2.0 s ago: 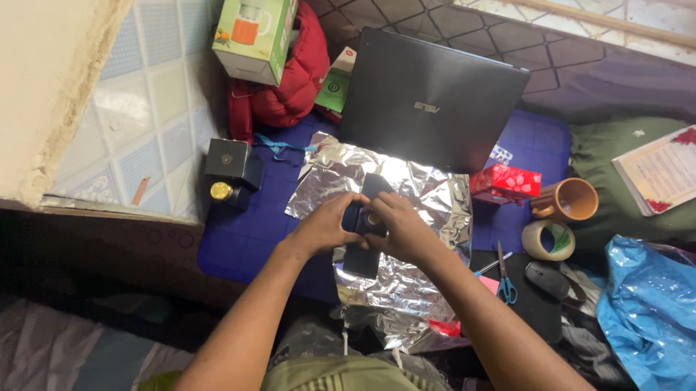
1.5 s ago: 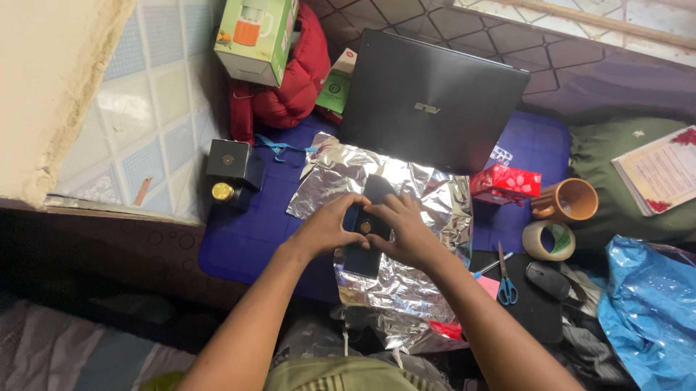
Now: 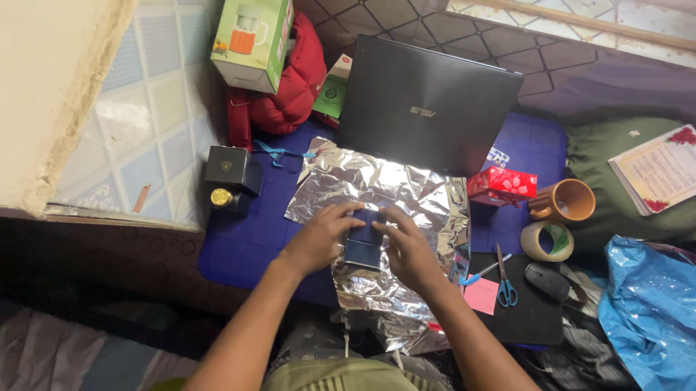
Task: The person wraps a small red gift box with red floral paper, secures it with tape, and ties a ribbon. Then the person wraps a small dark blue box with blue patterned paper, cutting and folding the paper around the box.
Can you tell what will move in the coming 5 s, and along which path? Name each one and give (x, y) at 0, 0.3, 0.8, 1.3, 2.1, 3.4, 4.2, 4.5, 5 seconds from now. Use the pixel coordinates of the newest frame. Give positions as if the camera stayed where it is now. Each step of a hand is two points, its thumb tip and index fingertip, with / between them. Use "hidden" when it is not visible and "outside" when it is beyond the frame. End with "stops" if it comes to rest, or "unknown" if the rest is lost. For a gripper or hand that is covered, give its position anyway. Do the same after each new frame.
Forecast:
dark blue 24K box: (364, 234) (370, 228) (369, 227) (370, 228) (375, 224) (455, 249) (435, 246) (425, 239) (418, 245)
red floral wrapping paper with silver back: (397, 228) (397, 228) (397, 228) (397, 228) (397, 228) (392, 215) (510, 117) (432, 74) outside
left hand: (338, 239)/(362, 223) (359, 245)/(364, 216) (370, 245)/(368, 202) (372, 245)/(366, 204) (370, 247)/(368, 195) (383, 262)/(377, 249) (410, 146)/(423, 128) (328, 57)/(321, 55) outside
right hand: (385, 244)/(373, 224) (379, 258)/(381, 232) (385, 216)/(385, 210) (386, 215)/(387, 211) (370, 246)/(385, 209) (481, 248)/(469, 242) (454, 239)/(447, 249) (446, 233)/(440, 237) (436, 246)/(448, 245)

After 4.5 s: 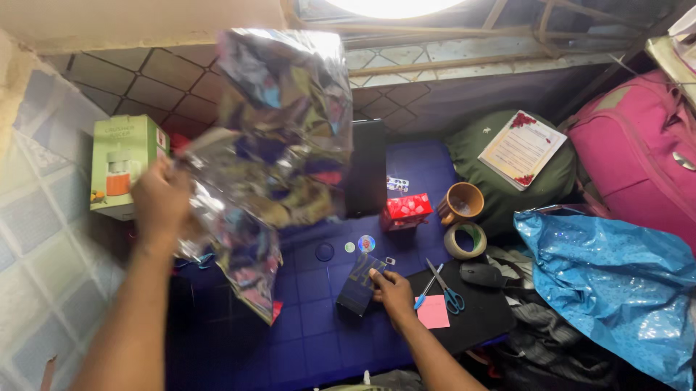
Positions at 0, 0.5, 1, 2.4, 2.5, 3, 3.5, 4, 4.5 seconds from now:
dark blue 24K box: (360, 285) (359, 290) (358, 295) (379, 304) (379, 304) hidden hidden hidden (350, 303)
red floral wrapping paper with silver back: (272, 157) (147, 110) (221, 134) (210, 197) stops
blue patterned wrapping paper: (611, 285) (611, 285) (611, 285) (497, 251) (446, 251) (236, 288) (277, 316) (297, 334) (226, 381)
left hand: (180, 169)/(174, 169) (62, 100)/(56, 99) (219, 133)/(207, 151) (391, 320)/(364, 264) (398, 334)/(365, 260) (172, 342)/(160, 333) (189, 388)/(153, 364) (231, 381)/(222, 358) (131, 380)/(145, 351)
right hand: (373, 272)/(372, 278) (372, 287)/(385, 280) (373, 302)/(385, 290) (486, 302)/(477, 278) (422, 319)/(409, 301) (332, 330)/(318, 316) outside outside (340, 281)/(376, 262)

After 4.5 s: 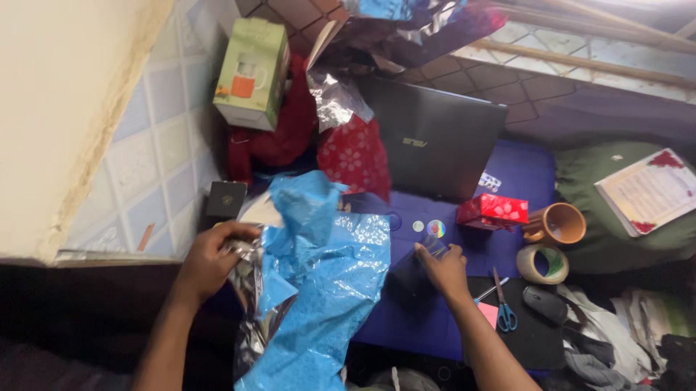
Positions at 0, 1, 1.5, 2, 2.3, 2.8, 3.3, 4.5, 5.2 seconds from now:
dark blue 24K box: (416, 272) (511, 325) (431, 307) (366, 316) (378, 303) (408, 308) (388, 272) (381, 262) (381, 262)
blue patterned wrapping paper: (310, 288) (389, 273) (386, 248) (351, 247) (343, 248) (340, 241) (336, 254) (339, 239) (339, 240)
blue-handled scissors: (503, 305) (503, 305) (503, 305) (503, 305) (503, 305) (503, 305) (503, 305) (518, 304) (417, 312)
left hand: (239, 254)/(256, 235) (349, 193)/(354, 184) (337, 269)/(298, 243) (263, 283)/(250, 270) (334, 292)/(337, 275) (388, 280)/(400, 252) (368, 332)/(375, 317) (443, 324)/(440, 319) (428, 296)/(433, 306)
right hand: (416, 248)/(454, 245) (511, 332)/(537, 288) (427, 304)/(444, 266) (357, 325)/(384, 287) (372, 320)/(388, 279) (396, 314)/(435, 280) (372, 283)/(403, 254) (517, 304)/(525, 307) (421, 342)/(416, 335)

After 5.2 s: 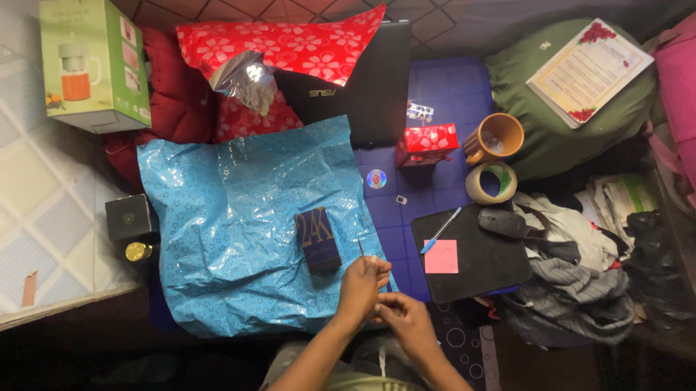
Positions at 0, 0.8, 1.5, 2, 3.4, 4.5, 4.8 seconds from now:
blue-handled scissors: (370, 277) (394, 299) (388, 291) (381, 281) (375, 259) (371, 251) (370, 252)
left hand: (375, 259)/(384, 266) (382, 299)/(368, 276) (375, 296)/(368, 285) stops
right hand: (377, 307)/(372, 301) (398, 317)/(398, 324) (390, 289)/(385, 298) (385, 283)/(384, 294) (378, 265)/(380, 274) (375, 258)/(379, 267) (374, 257)/(377, 267)

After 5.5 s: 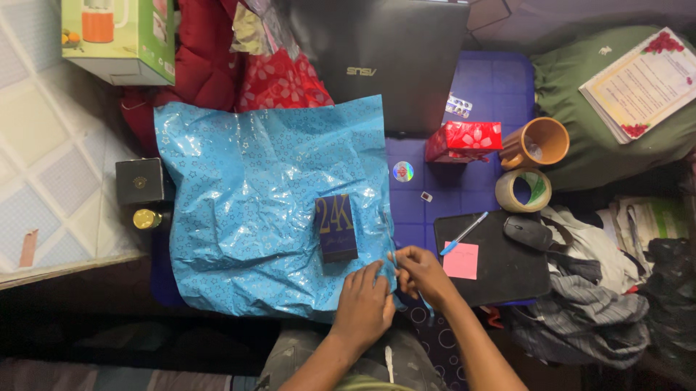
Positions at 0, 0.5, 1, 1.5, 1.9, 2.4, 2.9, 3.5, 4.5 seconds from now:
blue patterned wrapping paper: (278, 209) (278, 208) (278, 208) (280, 208) (279, 209) (279, 209) (291, 214) stops
blue-handled scissors: (391, 248) (387, 241) (389, 234) (390, 224) (389, 217) (391, 221) (396, 227) (397, 220) (400, 210)
left hand: (389, 299)/(384, 285) (388, 301)/(385, 286) (388, 301)/(385, 286) (389, 302)/(384, 286) (389, 301)/(385, 286) (387, 306)/(381, 292) (386, 323)/(379, 305) (387, 324)/(380, 305) (384, 330)/(376, 313)
right hand: (396, 253)/(394, 263) (390, 244)/(387, 255) (392, 244)/(389, 252) (390, 234)/(391, 244) (388, 226)/(388, 235) (391, 225)/(394, 238) (394, 233)/(394, 248) (393, 229)/(393, 243) (398, 219)/(395, 231)

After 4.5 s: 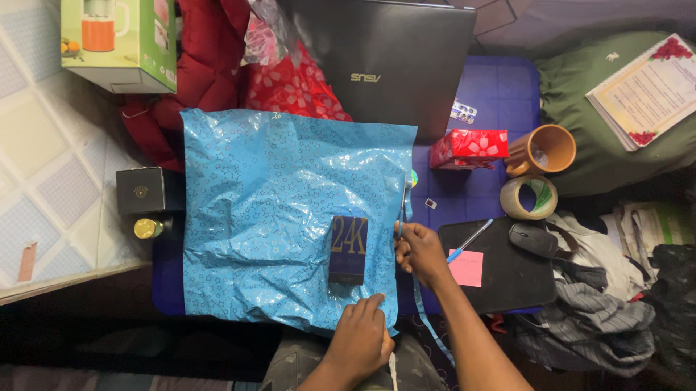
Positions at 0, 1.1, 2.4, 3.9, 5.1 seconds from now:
dark blue 24K box: (348, 250) (348, 250) (348, 250) (348, 250) (283, 331)
blue patterned wrapping paper: (295, 220) (302, 220) (306, 222) (301, 228) (307, 231)
blue-handled scissors: (402, 215) (411, 202) (424, 186) (497, 251) (489, 246)
left hand: (386, 337)/(378, 319) (381, 352)/(375, 334) (381, 360)/(374, 340) (316, 324)/(310, 316) (233, 174)/(225, 164)
right hand: (400, 224)/(398, 236) (409, 209)/(404, 222) (421, 189)/(417, 204) (487, 266)/(504, 267) (358, 273)/(389, 257)

